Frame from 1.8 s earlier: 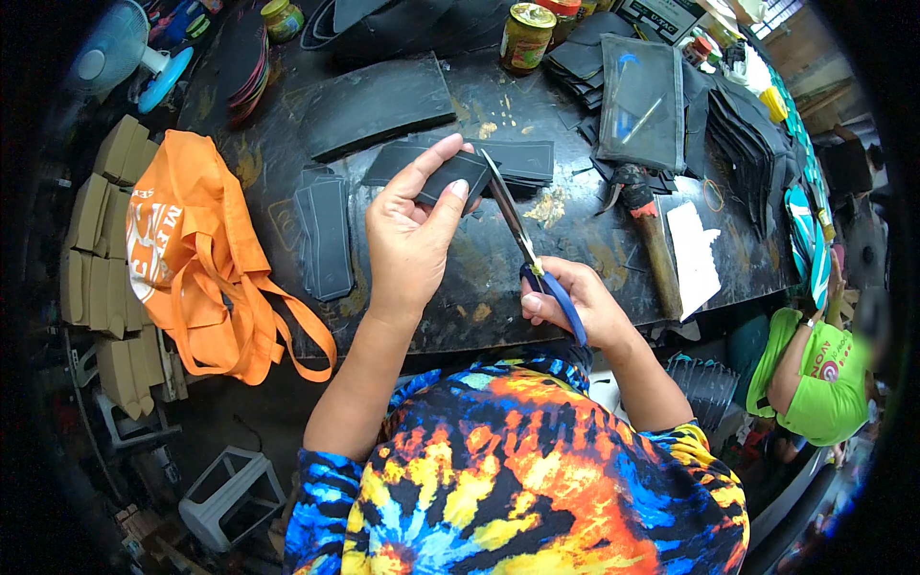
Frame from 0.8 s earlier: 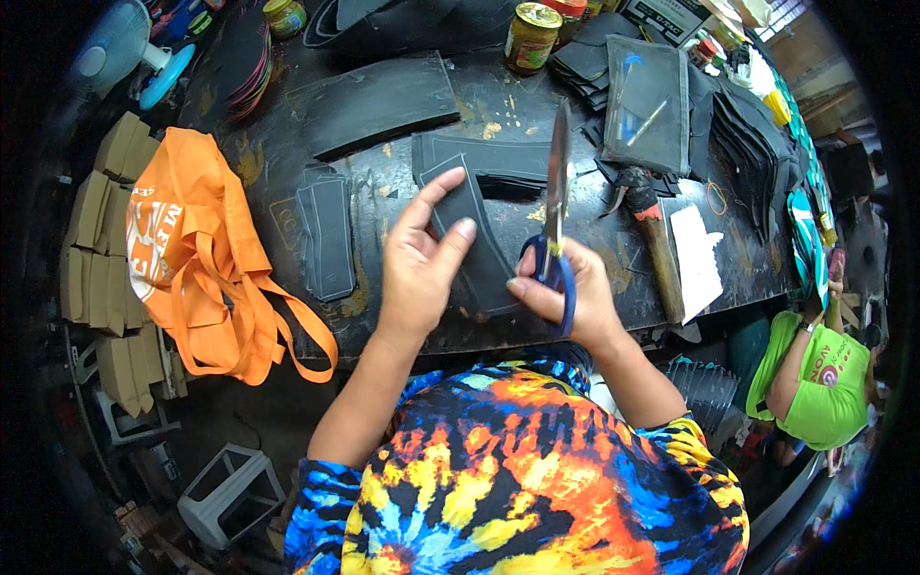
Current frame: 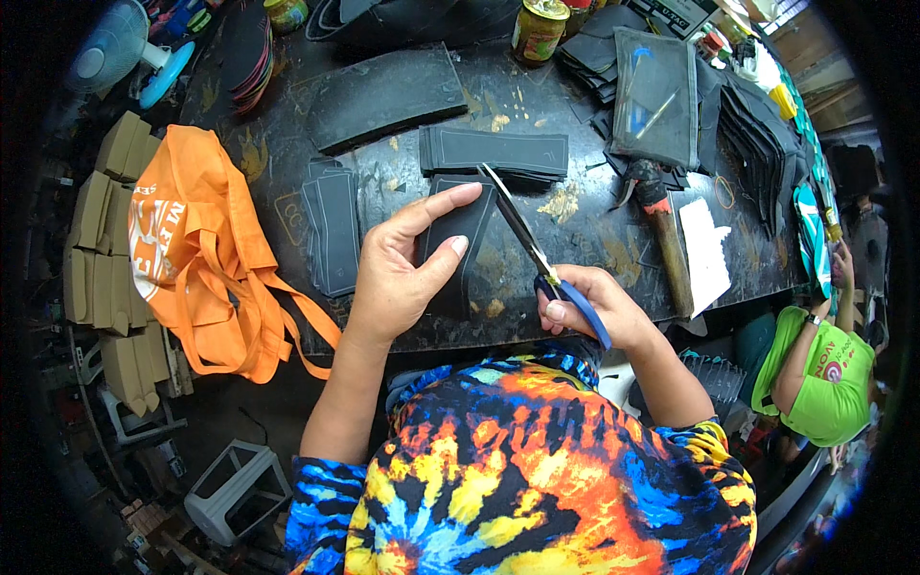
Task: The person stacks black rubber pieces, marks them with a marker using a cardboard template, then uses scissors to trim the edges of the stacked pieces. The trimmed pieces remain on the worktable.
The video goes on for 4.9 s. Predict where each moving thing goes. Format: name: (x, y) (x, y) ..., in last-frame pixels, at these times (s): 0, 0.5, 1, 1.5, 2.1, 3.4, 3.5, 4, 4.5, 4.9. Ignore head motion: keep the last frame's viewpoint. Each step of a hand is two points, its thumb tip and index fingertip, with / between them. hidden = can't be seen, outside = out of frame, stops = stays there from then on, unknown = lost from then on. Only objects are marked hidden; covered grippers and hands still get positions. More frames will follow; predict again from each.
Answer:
blue-handled scissors: (543, 267) (562, 267) (588, 162) (545, 257) (538, 251) (532, 272) (532, 273) (570, 220) (560, 113) (588, 125)
marked black rubber piece: (457, 241) (447, 243) (525, 183) (452, 161) (440, 160) (442, 242) (443, 242) (361, 234) (330, 236) (330, 236)
left hand: (462, 242)/(472, 189) (462, 252)/(476, 220) (517, 237)/(471, 161) (471, 179)/(453, 122) (470, 181)/(455, 122) (446, 236)/(457, 197) (447, 235)/(457, 196) (355, 212)/(358, 168) (404, 212)/(395, 165) (532, 258)/(547, 233)
right hand: (537, 310)/(547, 311) (544, 310)/(564, 309) (527, 206)/(526, 193) (527, 301)/(542, 300) (520, 296)/(542, 295) (524, 319)/(545, 316) (523, 317)/(545, 316) (548, 254)/(570, 246) (571, 151)/(583, 127) (574, 169)/(583, 153)

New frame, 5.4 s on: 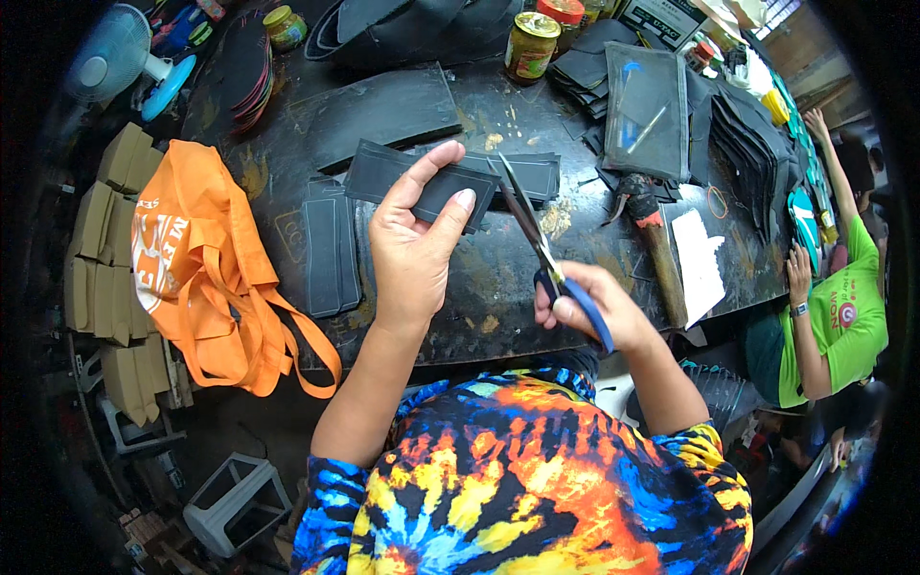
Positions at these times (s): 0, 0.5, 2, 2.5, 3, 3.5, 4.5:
blue-handled scissors: (548, 263) (578, 227) (558, 265) (552, 267) (555, 270) (569, 231) (550, 287)
marked black rubber piece: (424, 184) (464, 185) (489, 169) (485, 173) (485, 174) (489, 231) (470, 255)
marked black rubber piece: (424, 184) (465, 186) (482, 139) stops
left hand: (473, 195)/(459, 148) (477, 214)/(457, 165) (504, 187)/(490, 141) (501, 189)/(488, 143) (512, 196)/(500, 146) (498, 236)/(491, 185) (471, 266)/(485, 209)
right hand: (542, 306)/(546, 300) (545, 270)/(558, 259) (538, 309)/(551, 305) (528, 307)/(549, 304) (532, 309)/(554, 306) (527, 282)/(542, 267) (538, 334)/(557, 330)

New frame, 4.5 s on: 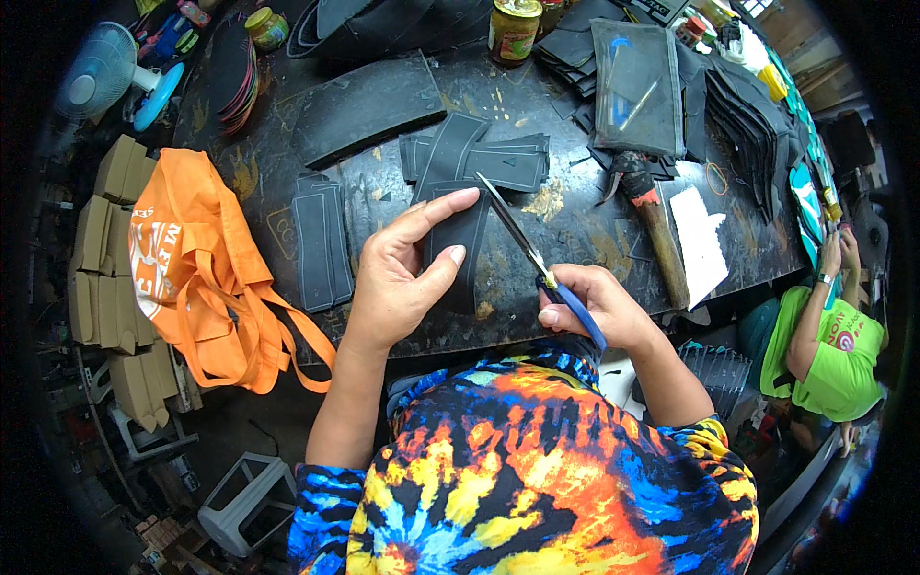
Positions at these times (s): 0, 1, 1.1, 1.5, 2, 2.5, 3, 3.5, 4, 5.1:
blue-handled scissors: (543, 270) (580, 160) (567, 179) (540, 259) (533, 259) (579, 204) (536, 259) (545, 269) (540, 273) (553, 239)
marked black rubber piece: (457, 241) (509, 183) (509, 198) (444, 164) (437, 165) (489, 206) (454, 225) (457, 239) (439, 242) (318, 249)
marked black rubber piece: (447, 158) (447, 158) (447, 158) (447, 158) (447, 158) (447, 158) (447, 158) (447, 158) (447, 158) (458, 186)
left hand: (458, 253)/(470, 194) (520, 247)/(472, 166) (496, 209)/(483, 152) (463, 180)/(444, 125) (466, 179)/(445, 123) (503, 231)/(517, 198) (462, 236)/(466, 193) (465, 250)/(473, 198) (426, 242)/(437, 193) (443, 190)/(447, 161)
right hand: (533, 319)/(553, 315) (522, 209)/(533, 200) (515, 235)/(526, 227) (525, 306)/(541, 304) (517, 299)/(533, 299) (535, 262)/(547, 243) (529, 311)/(538, 308) (537, 316)/(554, 311) (531, 314)/(553, 314) (562, 273)/(545, 285)

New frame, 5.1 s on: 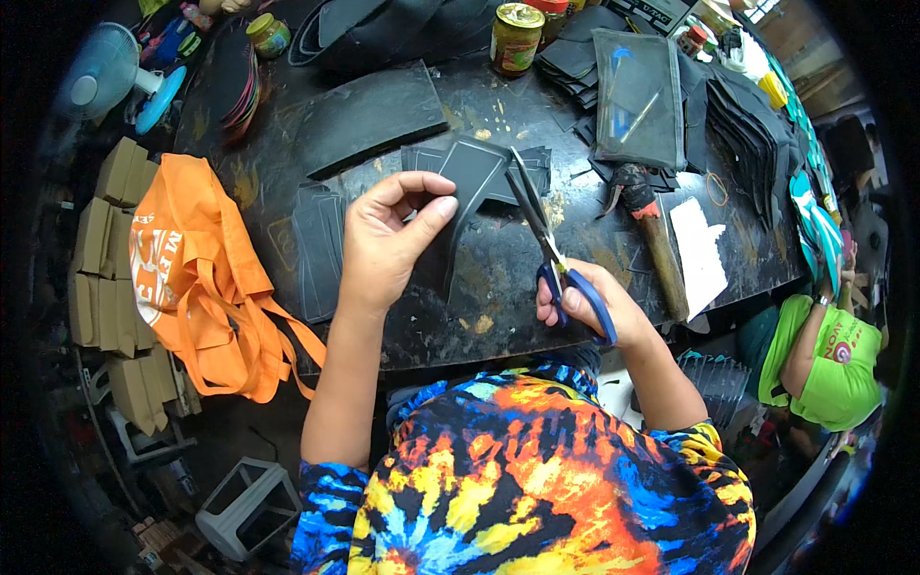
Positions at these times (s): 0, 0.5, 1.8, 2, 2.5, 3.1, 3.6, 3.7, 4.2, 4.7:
blue-handled scissors: (553, 253) (548, 236) (544, 257) (559, 254) (554, 250) (552, 249) (550, 255) (546, 253) (534, 266) (530, 268)
marked black rubber piece: (459, 201) (503, 237) (449, 172) (433, 166) (429, 167) (427, 167) (427, 168) (427, 169) (426, 180) (433, 186)
left hand: (443, 204)/(448, 175) (501, 280)/(512, 208) (450, 188)/(422, 127) (423, 189)/(324, 143) (417, 195)/(301, 164) (414, 196)/(300, 167) (411, 196)/(297, 168) (415, 196)/(319, 157) (464, 197)/(437, 144) (465, 197)/(437, 144)
right hand: (562, 287)/(544, 298) (535, 276)/(536, 281) (527, 308)/(532, 305) (549, 292)/(548, 295) (546, 288)/(544, 294) (542, 292)/(542, 295) (543, 289)/(538, 298) (541, 292)/(536, 299) (528, 307)/(531, 311) (516, 311)/(533, 308)

